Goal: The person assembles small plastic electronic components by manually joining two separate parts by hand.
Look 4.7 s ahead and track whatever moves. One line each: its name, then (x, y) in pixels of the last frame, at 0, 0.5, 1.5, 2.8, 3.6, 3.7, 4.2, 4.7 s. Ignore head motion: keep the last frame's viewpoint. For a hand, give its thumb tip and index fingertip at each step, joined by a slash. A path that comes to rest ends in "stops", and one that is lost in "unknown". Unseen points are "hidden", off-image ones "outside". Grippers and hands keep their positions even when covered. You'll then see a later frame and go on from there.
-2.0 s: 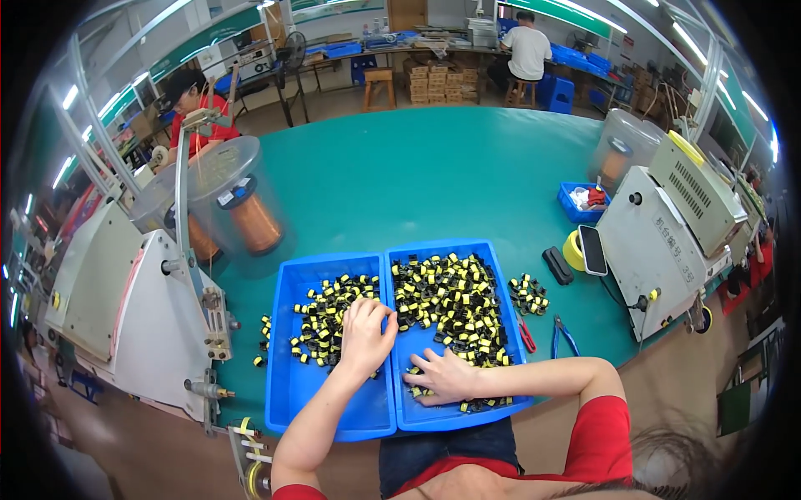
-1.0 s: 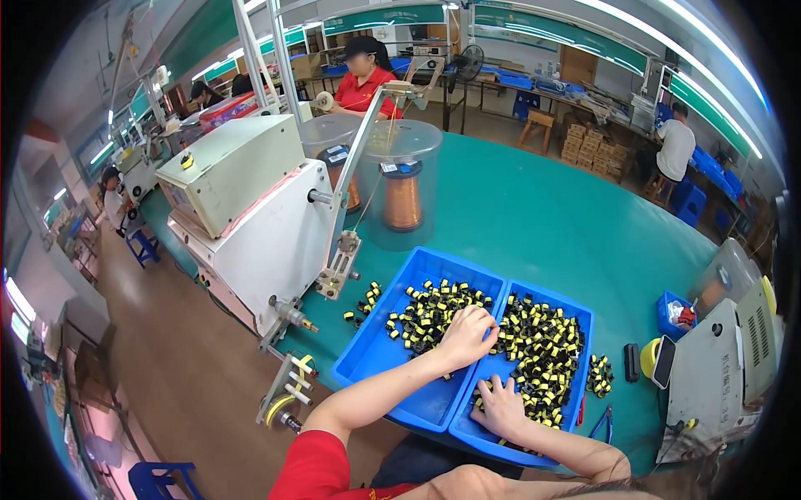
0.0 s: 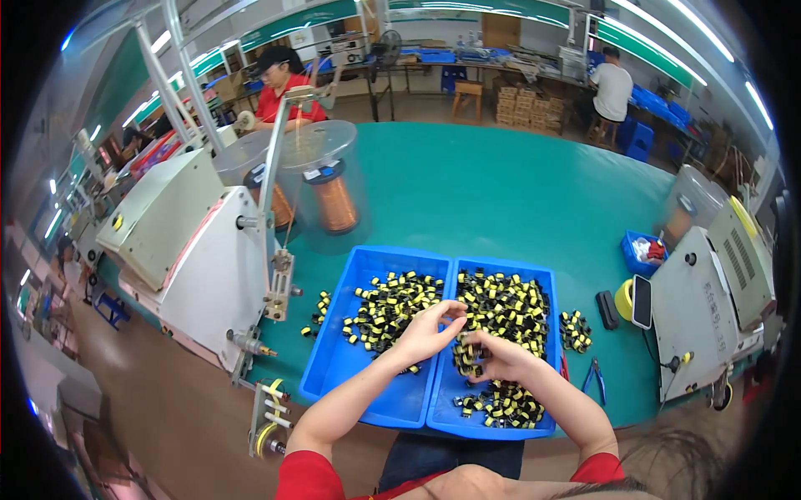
handful of yellow-and-black bobbins: (469, 357) (482, 350) (492, 349) (480, 362) (484, 354) (482, 357) (483, 359) (489, 358)
left hand: (462, 321)/(462, 307) (470, 341)/(477, 327) (456, 319)/(466, 303) (473, 334)/(469, 324) (447, 300)/(462, 297) (448, 305)/(463, 300) (474, 326)/(478, 324) (453, 307)/(463, 295)
right hand: (467, 339)/(461, 341) (494, 324)/(466, 331) (498, 315)/(475, 334) (487, 323)/(461, 342) (491, 317)/(470, 339) (489, 318)/(468, 343) (488, 320)/(465, 343) (488, 331)/(469, 334)

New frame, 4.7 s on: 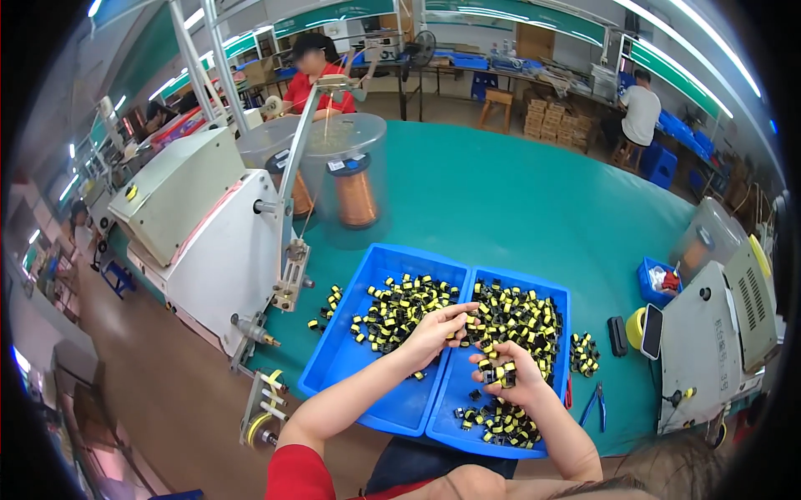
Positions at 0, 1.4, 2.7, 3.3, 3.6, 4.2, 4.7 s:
handful of yellow-and-black bobbins: (496, 371) (504, 368) (494, 360) (499, 353) (492, 373) (492, 368) (505, 362)
small bunch of yellow-taped bobbins: (466, 322) (482, 323) (472, 331) (470, 344) (472, 337) (468, 335) (472, 325)
left hand: (467, 316)/(477, 305) (476, 315)/(489, 309) (479, 341)/(484, 318) (488, 359)/(486, 336) (480, 340)/(482, 329) (478, 346)/(471, 334) (479, 328)/(480, 316)
right hand: (498, 344)/(478, 346) (504, 339)/(495, 338) (489, 348)/(494, 336) (489, 355)/(492, 336) (491, 352)/(488, 337) (495, 339)/(483, 329) (508, 339)/(490, 341)

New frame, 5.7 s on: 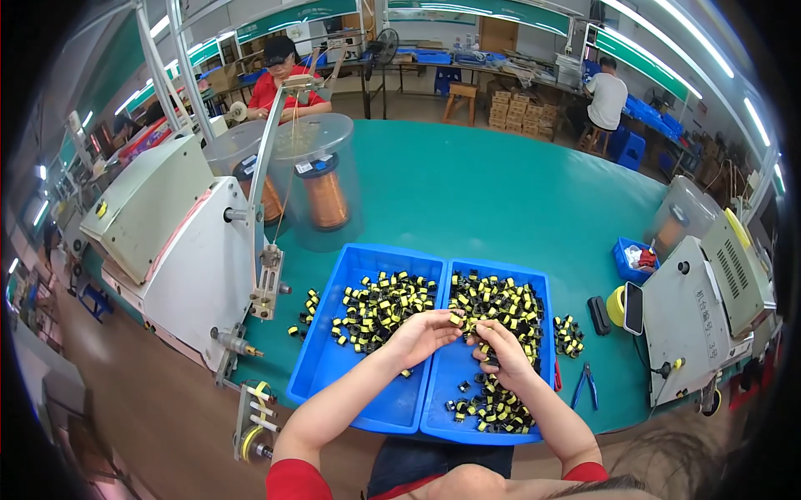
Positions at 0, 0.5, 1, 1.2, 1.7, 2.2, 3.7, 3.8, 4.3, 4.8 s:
handful of yellow-and-black bobbins: (487, 350) (482, 353) (481, 317) (481, 249) (494, 176) (485, 198) (477, 299) (482, 260) (494, 199) (464, 351)
small bunch of yellow-taped bobbins: (454, 321) (450, 342) (444, 327) (450, 329) (466, 329) (456, 327) (429, 313) (430, 312) (440, 318) (424, 306)
left hand: (447, 314)/(461, 312) (465, 324)/(471, 332) (447, 308)/(454, 315) (457, 313)/(458, 315) (473, 323)/(470, 315) (464, 317)/(465, 312) (430, 296)/(435, 299) (434, 297)/(440, 298) (443, 302)/(449, 302) (437, 290)/(436, 288)
right hand: (481, 328)/(475, 325) (475, 331)/(467, 328) (472, 297)/(480, 265) (468, 222)/(490, 187) (475, 155)/(502, 123) (473, 179)/(484, 146) (471, 284)/(474, 252) (477, 243)/(484, 212) (487, 181)/(500, 157) (457, 322)/(444, 328)

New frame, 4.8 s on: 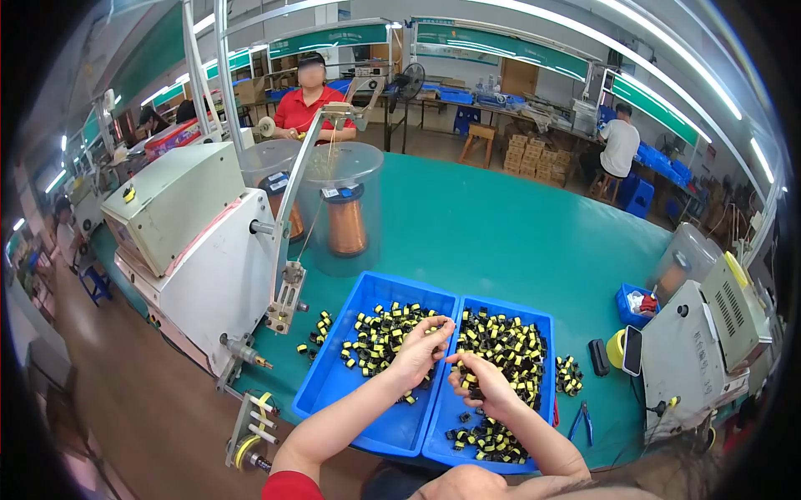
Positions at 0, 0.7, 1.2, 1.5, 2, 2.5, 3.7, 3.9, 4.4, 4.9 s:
handful of yellow-and-black bobbins: (471, 382) (486, 376) (486, 372) (481, 366) (487, 358) (486, 362) (488, 371) (486, 372) (482, 353) (473, 356)
small bunch of yellow-taped bobbins: (436, 337) (442, 336) (445, 339) (444, 345) (449, 350) (448, 353) stops
left hand: (449, 323)/(448, 322) (458, 332)/(449, 329) (461, 336)/(453, 333) (464, 354)/(454, 338) (465, 359)/(458, 337) (468, 362)/(458, 344) (447, 336)/(463, 343) (442, 335)/(459, 343) (444, 335)/(457, 341) (467, 362)/(464, 350)
right hand: (466, 355)/(452, 360) (479, 352)/(470, 350) (480, 350)/(477, 348) (475, 360)/(472, 346) (479, 362)/(473, 342) (474, 362)/(469, 340) (484, 349)/(477, 345) (481, 354)/(472, 347) (476, 355)/(473, 341) (469, 366)/(472, 334)

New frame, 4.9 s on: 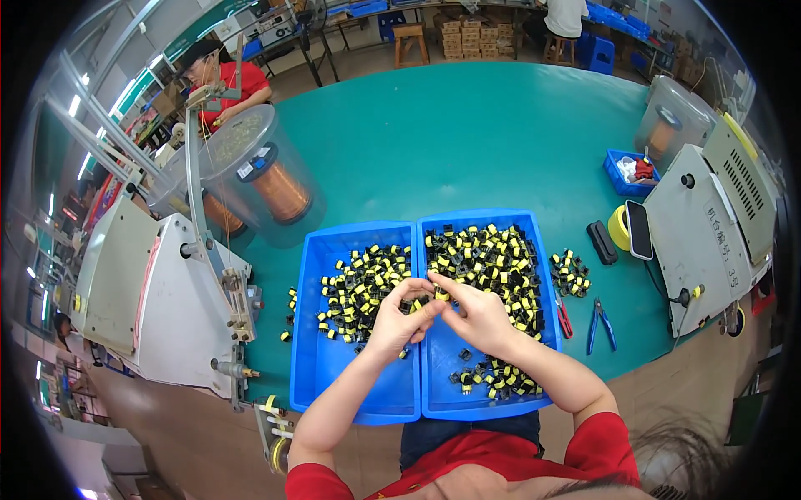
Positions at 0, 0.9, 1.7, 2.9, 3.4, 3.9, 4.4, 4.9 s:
small bunch of yellow-taped bobbins: (414, 304) (407, 296) (407, 300) (413, 304) (420, 300) (427, 296) (429, 298) (440, 295)
left hand: (439, 303)/(433, 288) (398, 287)/(418, 294) (427, 294)/(428, 280) (397, 307)/(420, 286) (403, 302)/(424, 282) (412, 299)/(430, 280) stops
right hand: (443, 306)/(432, 271) (452, 281)/(439, 260) (442, 294)/(445, 277) unknown

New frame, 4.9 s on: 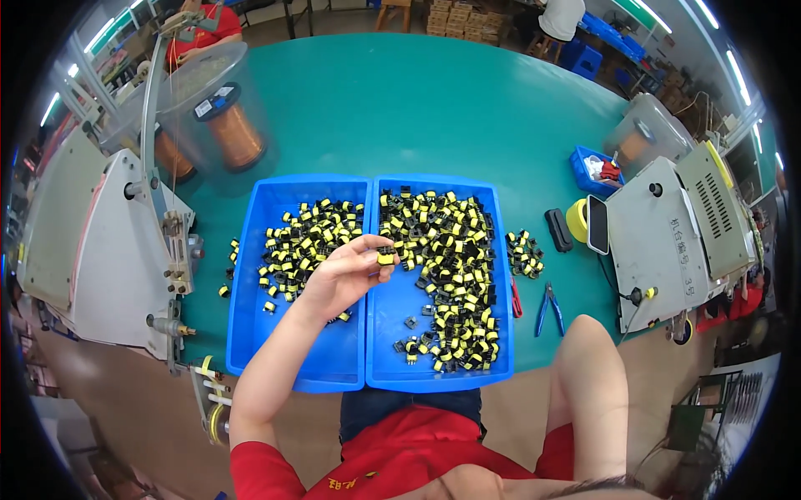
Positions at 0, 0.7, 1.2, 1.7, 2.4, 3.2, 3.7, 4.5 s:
small bunch of yellow-taped bobbins: (386, 256) (385, 258) (391, 268) (388, 265) (341, 243) hidden hidden hidden
handful of yellow-and-black bobbins: hidden hidden (405, 334) (401, 333) (395, 309) (436, 259) (426, 270) (416, 281)
yellow-taped black bobbin: hidden hidden hidden hidden hidden (400, 282) (385, 255) (382, 260)
left hand: (362, 258)/(379, 243) (362, 259)/(383, 245) (374, 267)/(397, 253) (380, 264)/(388, 251) (348, 243)/(346, 232) (400, 291)/(406, 278) (372, 250)/(391, 238) (374, 258)/(392, 242)
right hand: outside (454, 368)/(447, 364) (417, 354)/(396, 345) (420, 348)/(393, 343) (395, 319)/(386, 307) (444, 232)/(426, 232) (432, 248)/(409, 244) (419, 254)/(399, 260)

